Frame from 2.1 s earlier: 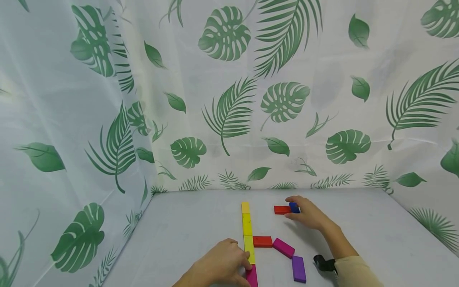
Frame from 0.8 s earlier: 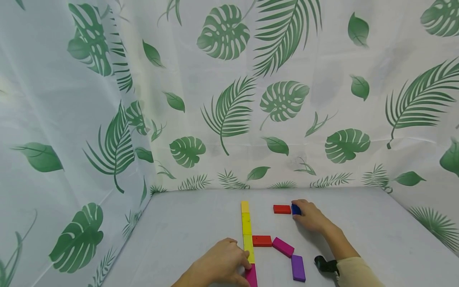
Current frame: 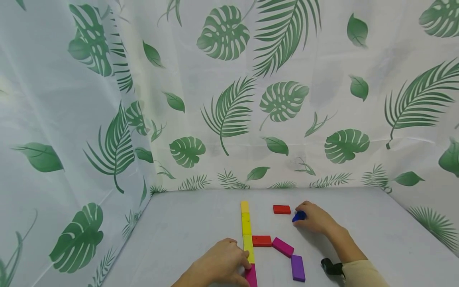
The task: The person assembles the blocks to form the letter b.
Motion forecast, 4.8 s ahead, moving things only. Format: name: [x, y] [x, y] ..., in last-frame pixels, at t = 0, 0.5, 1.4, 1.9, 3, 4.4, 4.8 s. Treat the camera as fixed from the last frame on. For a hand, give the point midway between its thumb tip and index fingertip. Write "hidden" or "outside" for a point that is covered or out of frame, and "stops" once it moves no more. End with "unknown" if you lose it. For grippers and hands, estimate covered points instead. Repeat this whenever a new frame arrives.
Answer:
blue block: [299, 216] [300, 220] [298, 224] [293, 222] [286, 226] [279, 247] [277, 259]
right hand: [302, 218] [302, 224] [302, 225] [297, 225] [287, 228] [280, 246] [279, 258]

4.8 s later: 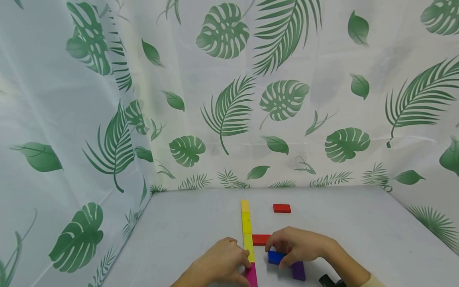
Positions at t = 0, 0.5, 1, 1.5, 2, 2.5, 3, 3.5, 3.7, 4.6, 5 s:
blue block: [277, 258] [275, 268] [274, 274] [277, 278] [279, 282] [281, 283] [282, 283] stops
right hand: [279, 257] [276, 267] [274, 272] [277, 275] [279, 279] [283, 280] [286, 281] [287, 283] [288, 283] stops

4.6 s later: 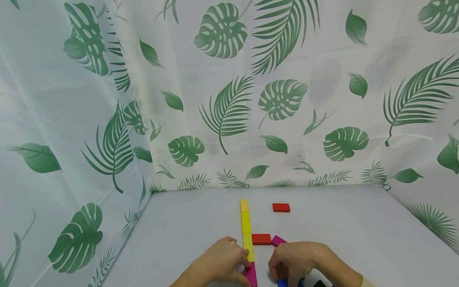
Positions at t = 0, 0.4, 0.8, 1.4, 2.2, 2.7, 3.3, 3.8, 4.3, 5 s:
red block: [281, 207] [281, 207] [281, 207] [281, 207] [281, 207] [281, 207] [281, 207] [281, 211] [282, 214] [283, 217]
right hand: [288, 284] [288, 285] [289, 285] [272, 255] [279, 216] [284, 209] [285, 208] [288, 211] [290, 214] [289, 216]

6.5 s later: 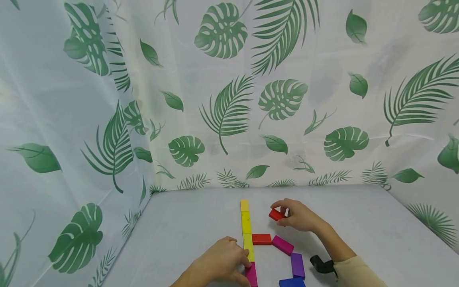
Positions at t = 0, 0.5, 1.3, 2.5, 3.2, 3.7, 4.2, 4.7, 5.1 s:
red block: [277, 215] [273, 220] [268, 242] [264, 269] [265, 274] [265, 277] stops
right hand: [281, 215] [276, 219] [272, 242] [268, 268] [268, 274] [270, 276] stops

